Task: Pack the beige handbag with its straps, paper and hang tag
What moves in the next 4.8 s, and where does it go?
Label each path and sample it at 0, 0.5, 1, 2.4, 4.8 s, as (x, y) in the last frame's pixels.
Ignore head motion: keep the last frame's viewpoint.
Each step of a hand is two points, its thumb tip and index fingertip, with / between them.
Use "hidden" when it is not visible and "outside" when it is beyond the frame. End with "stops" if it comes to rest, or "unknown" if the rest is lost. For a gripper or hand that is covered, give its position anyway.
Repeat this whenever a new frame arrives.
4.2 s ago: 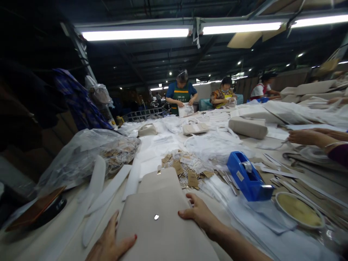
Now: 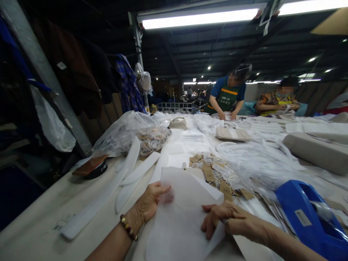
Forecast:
white tissue paper sheet: (182, 214) (182, 218) (178, 215) (198, 232) hidden
left hand: (171, 187)/(172, 187) (166, 196)/(164, 189) (176, 196)/(175, 189) (173, 193)/(182, 195) unknown
right hand: (231, 235)/(210, 240) (226, 217)/(213, 218) (185, 233)/(171, 211) (201, 191)/(198, 188) (184, 202)/(188, 205)

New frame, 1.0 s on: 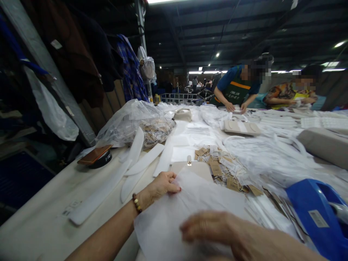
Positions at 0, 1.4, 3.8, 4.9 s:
white tissue paper sheet: (185, 212) (205, 228) hidden (207, 207)
left hand: (182, 191)/(181, 183) (179, 187)/(188, 190) unknown
right hand: (195, 234)/(179, 208) (208, 186)/(205, 183) (189, 196)/(193, 199) (209, 181)/(210, 181)

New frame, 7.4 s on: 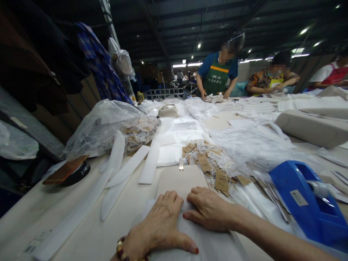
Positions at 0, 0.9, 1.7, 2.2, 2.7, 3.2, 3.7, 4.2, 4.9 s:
beige handbag: (184, 217) (181, 206) outside outside hidden outside hidden outside outside
white tissue paper sheet: (200, 238) (202, 225) outside outside outside outside stops
left hand: (198, 257)/(183, 210) (200, 253)/(187, 215) (195, 256)/(194, 245) outside outside outside outside (183, 253)/outside outside

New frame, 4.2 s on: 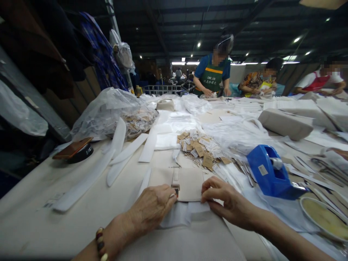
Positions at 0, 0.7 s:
left hand: (175, 196)/(173, 204) (177, 218)/(178, 212)
right hand: (209, 201)/(204, 207) (222, 192)/(213, 194)

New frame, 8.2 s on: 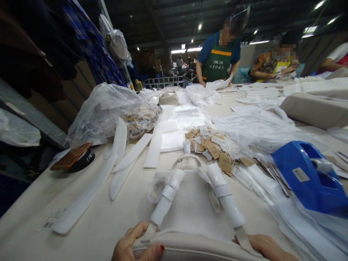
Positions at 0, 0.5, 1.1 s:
beige handbag: hidden (196, 240) (190, 244)

